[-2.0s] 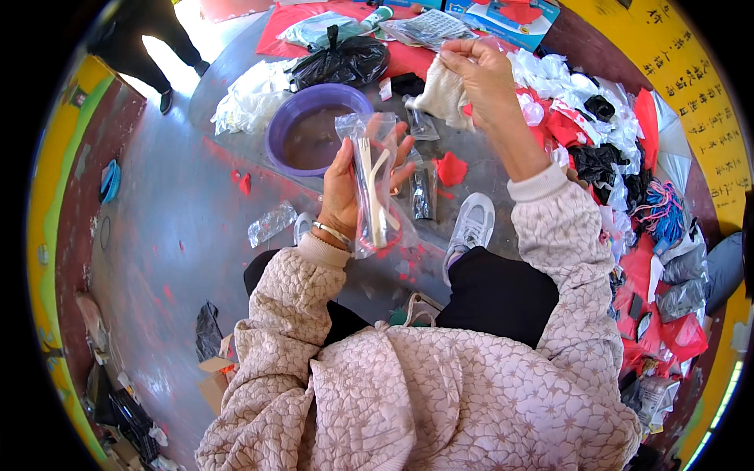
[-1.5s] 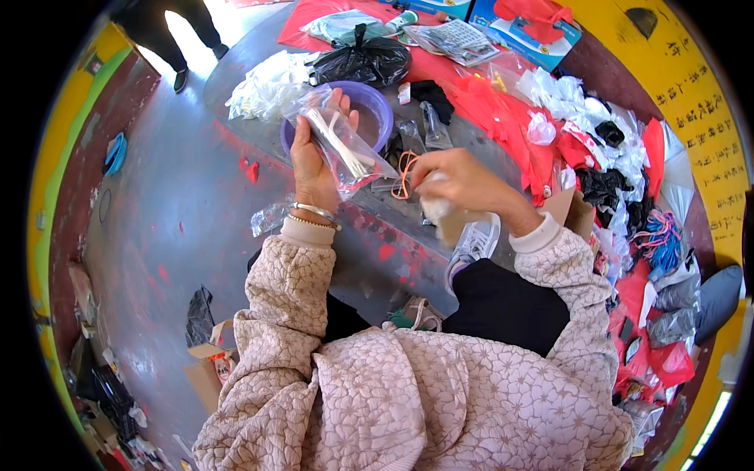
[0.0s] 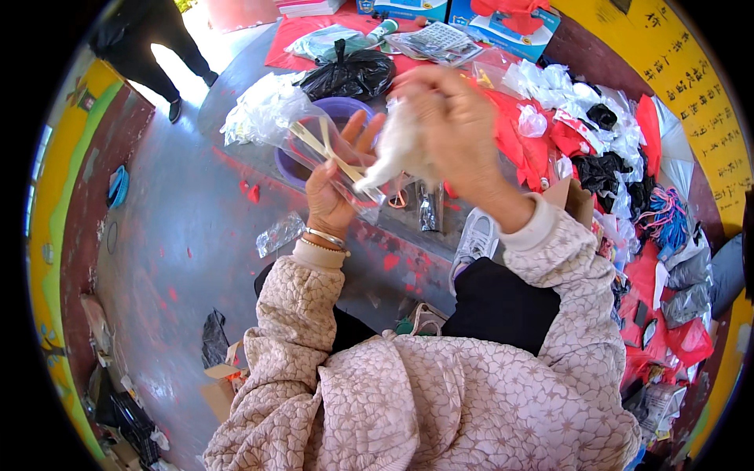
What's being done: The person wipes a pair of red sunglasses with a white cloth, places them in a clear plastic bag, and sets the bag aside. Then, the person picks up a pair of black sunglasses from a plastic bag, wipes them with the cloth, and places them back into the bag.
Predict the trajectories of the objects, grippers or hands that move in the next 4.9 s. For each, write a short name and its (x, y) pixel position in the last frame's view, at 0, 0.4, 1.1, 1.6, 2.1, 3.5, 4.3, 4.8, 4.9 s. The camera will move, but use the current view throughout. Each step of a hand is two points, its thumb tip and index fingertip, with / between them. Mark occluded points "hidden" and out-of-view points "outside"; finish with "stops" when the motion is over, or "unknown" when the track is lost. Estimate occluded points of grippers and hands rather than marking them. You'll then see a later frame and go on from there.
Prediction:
clear plastic bag with red sunglasses (cream arms): (333, 161) (347, 167) (387, 165) (389, 206) (398, 189) (366, 182) (384, 175) (389, 187) (391, 183)
white cloth: (396, 147) (428, 155) (435, 200) (381, 169) (412, 137) (401, 178) stops
left hand: (332, 162)/(361, 116) (348, 168)/(389, 124) (389, 170)/(397, 146) (386, 178)/(399, 162) (404, 194)/(409, 161) (357, 173)/(373, 161) (380, 179)/(387, 158) (389, 187)/(393, 171) (388, 190)/(393, 173)
right hand: (403, 91)/(403, 82) (429, 109)/(434, 96) (404, 165)/(408, 170) (394, 151)/(386, 136) (415, 115)/(414, 100) (411, 105)/(400, 124) (401, 120)/(399, 124) (390, 136)/(402, 142) (393, 132)/(405, 139)

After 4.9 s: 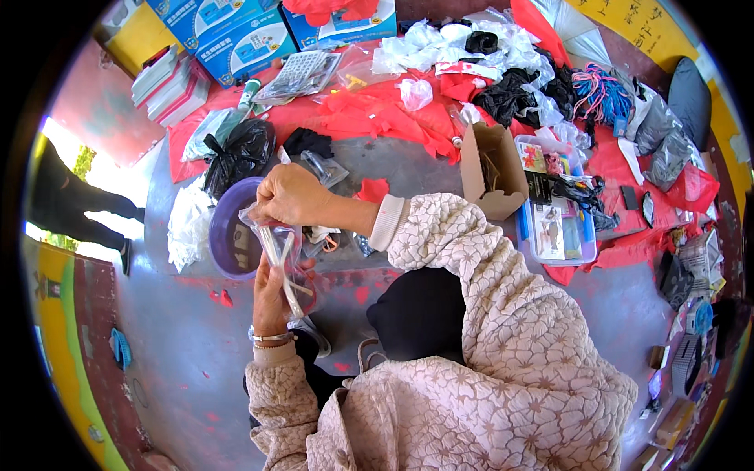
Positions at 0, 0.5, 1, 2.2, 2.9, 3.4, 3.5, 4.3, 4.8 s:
clear plastic bag with red sunglasses (cream arms): (280, 257) (268, 232) (314, 160) hidden hidden hidden hidden hidden hidden
clear plastic bag with black sunglasses: (324, 168) (324, 168) (324, 168) (324, 168) (324, 168) (324, 168) (324, 168) (324, 168) (313, 157)
left hand: (278, 266)/(282, 244) (257, 284)/(263, 252) (319, 207)/(358, 185) (317, 253)/(327, 250) (274, 254)/(282, 251) (237, 254)/(244, 247) (234, 256)/(240, 249) (237, 287)/(243, 279) (247, 302)/(251, 294)
right hand: (254, 216)/(269, 213) (287, 130)/(283, 135) (339, 160)/(340, 173) (472, 173)/(471, 169) (470, 144)/(472, 153) (378, 244)/(384, 245) (368, 253)/(374, 254) (341, 195)/(344, 196) (328, 170)/(331, 166)

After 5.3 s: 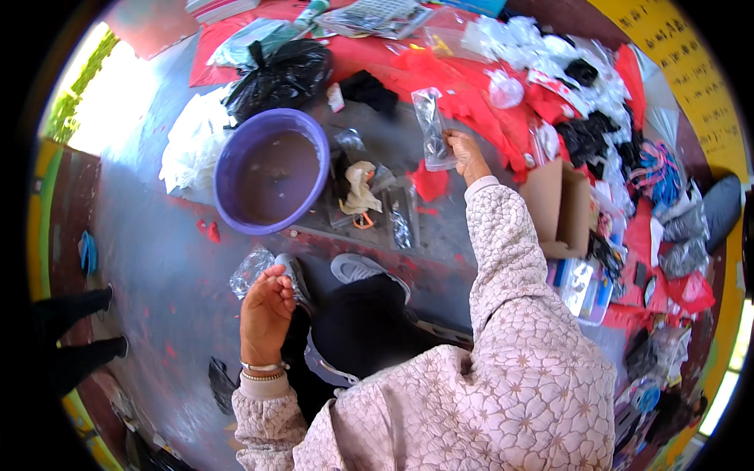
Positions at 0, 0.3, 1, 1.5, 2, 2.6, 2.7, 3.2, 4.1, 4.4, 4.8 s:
white cloth: (359, 188) (359, 188) (359, 188) (359, 188) (359, 188) (359, 188) (359, 188) (359, 188) (238, 318) (234, 272) (215, 275)
clear plastic bag with black sunglasses: (432, 130) (466, 200) (211, 264) (187, 267) (197, 270) (191, 280) (200, 284) (213, 295) (286, 302) (279, 308) (265, 289)
left hand: (270, 276)/(279, 267) (263, 273)/(272, 262) (178, 311)/(214, 276) (180, 273)/(198, 247) (183, 277)/(203, 247) (177, 280)/(186, 255) (176, 284)/(184, 261) (187, 285)/(199, 265) (231, 259)/(256, 243) (238, 273)/(259, 259) (218, 269)/(237, 248)
right hand: (443, 136)/(437, 133) (475, 204)/(471, 204) (231, 238)/(220, 243) (197, 281)/(211, 273) (228, 292)/(232, 280) (230, 301)/(233, 278) (248, 273)/(253, 254) (362, 165)/(372, 153) (260, 262)/(244, 244) (247, 229)/(244, 217) (223, 236)/(228, 226)

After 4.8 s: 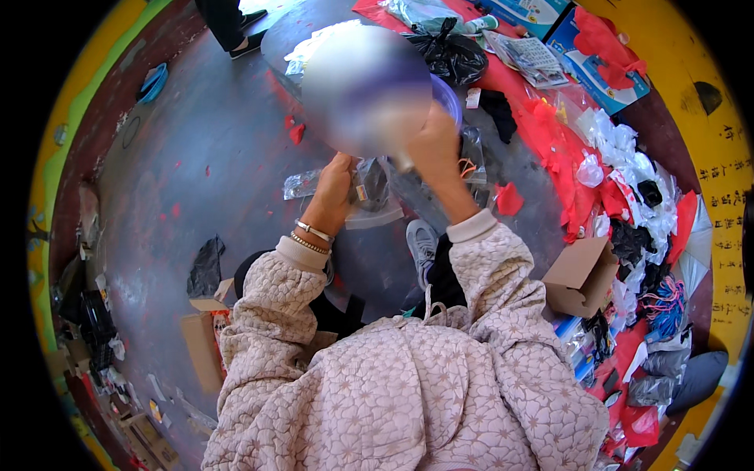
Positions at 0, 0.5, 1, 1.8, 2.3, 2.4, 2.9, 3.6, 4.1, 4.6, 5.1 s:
white cloth: (391, 132) (406, 169) (386, 142) (408, 169) (419, 169) (419, 170) (356, 157) (362, 166) (382, 224) (393, 201) (381, 136)
clear plastic bag with black sunglasses: (372, 185) (325, 151) (368, 179) (343, 183) (358, 190) (354, 187) (351, 197) (336, 163) (318, 146) (331, 155) (333, 154)
left hand: (343, 143)/(368, 141) (296, 126)/(324, 112) (366, 163)/(377, 158) (335, 164)/(380, 159) (347, 166)/(382, 162) (345, 168)/(383, 163) (355, 173)/(365, 154) (324, 154)/(350, 146) (301, 138)/(324, 119) (312, 141)/(343, 126) (332, 146)/(333, 127)
right hand: (398, 117)/(398, 115) (413, 131)/(402, 132) (388, 121)/(399, 126) (387, 133)/(383, 127) (400, 131)/(402, 141) (409, 124)/(408, 133) (353, 157)/(356, 145) (354, 157)/(363, 153) (354, 178)/(353, 195) (378, 183)/(373, 183) (383, 121)/(384, 120)

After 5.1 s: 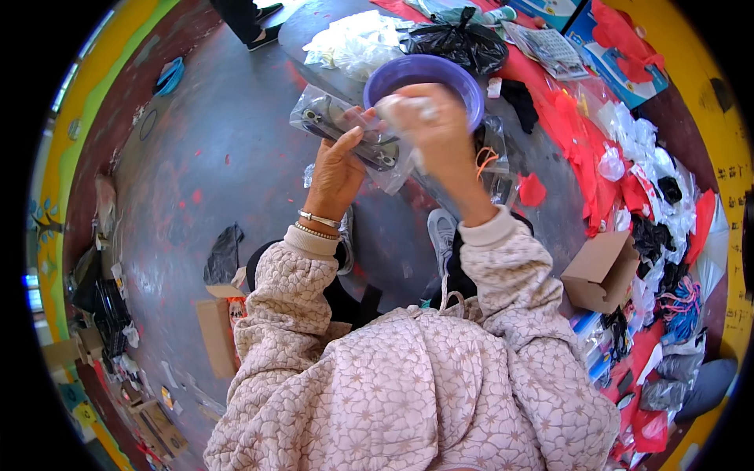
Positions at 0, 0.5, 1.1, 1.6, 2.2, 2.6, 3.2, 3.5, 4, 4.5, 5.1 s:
white cloth: (403, 115) (360, 146) (393, 180) (402, 176) (400, 184) (400, 180) (401, 178) (412, 146) (415, 192) (456, 155) (377, 159)
clear plastic bag with black sunglasses: (352, 138) (321, 126) (319, 132) (339, 145) (324, 139) (326, 134) (343, 131) (385, 99) (392, 134) (361, 148) (376, 179)
left hand: (352, 129)/(352, 110) (334, 125)/(331, 111) (324, 123)/(321, 104) (337, 129)/(342, 114) (325, 127)/(333, 112) (331, 128)/(326, 108) (318, 116)/(342, 104) (237, 41)/(252, 33) (361, 125)/(395, 127) (353, 125)/(361, 109) (354, 139)/(369, 132)
right hand: (404, 103)/(405, 103) (371, 140)/(370, 135) (384, 125)/(380, 136) (387, 127)/(386, 137) (387, 134)/(379, 140) (388, 141)/(380, 145) (388, 140)/(386, 144) (415, 101)/(414, 104) (408, 145)/(401, 142) (451, 128)/(446, 129) (379, 142)/(380, 140)

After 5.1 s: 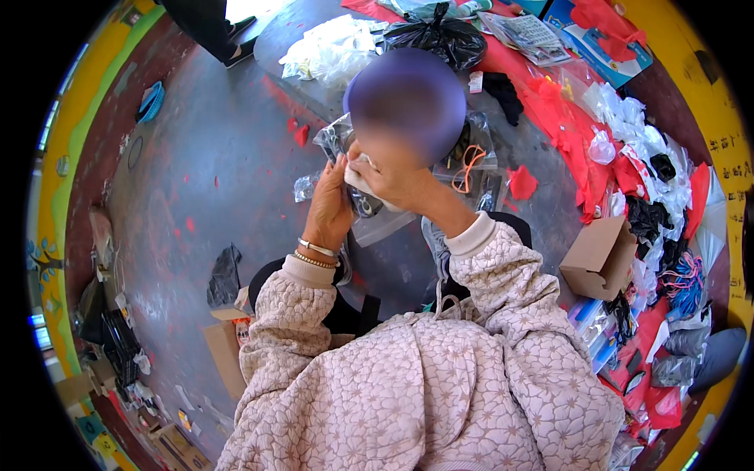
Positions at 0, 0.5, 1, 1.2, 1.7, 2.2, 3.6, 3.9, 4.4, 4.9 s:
white cloth: (360, 177) (400, 152) (437, 131) (444, 145) (440, 179) (395, 205) (406, 168) (384, 161) (362, 237) (386, 206)
clear plastic bag with black sunglasses: (363, 194) (373, 204) (371, 219) (373, 207) (327, 177) (339, 170) (320, 181) (329, 178) (294, 171) (320, 165)
left hand: (336, 157)/(351, 147) (370, 169)/(373, 154) (377, 183)/(387, 166) (372, 178)/(386, 167) (299, 153)/(317, 133) (296, 161)/(327, 143) (338, 171)/(332, 161) (339, 171)/(337, 160) (298, 158)/(298, 153) (303, 158)/(316, 148)
right hand: (361, 159)/(362, 156) (378, 136)/(380, 126) (439, 92)/(448, 114) (439, 91)/(445, 108) (416, 133)/(420, 148) (370, 165)/(362, 172) (389, 139)/(391, 148) (377, 138)/(386, 132) (348, 201)/(355, 196) (368, 168)/(371, 173)

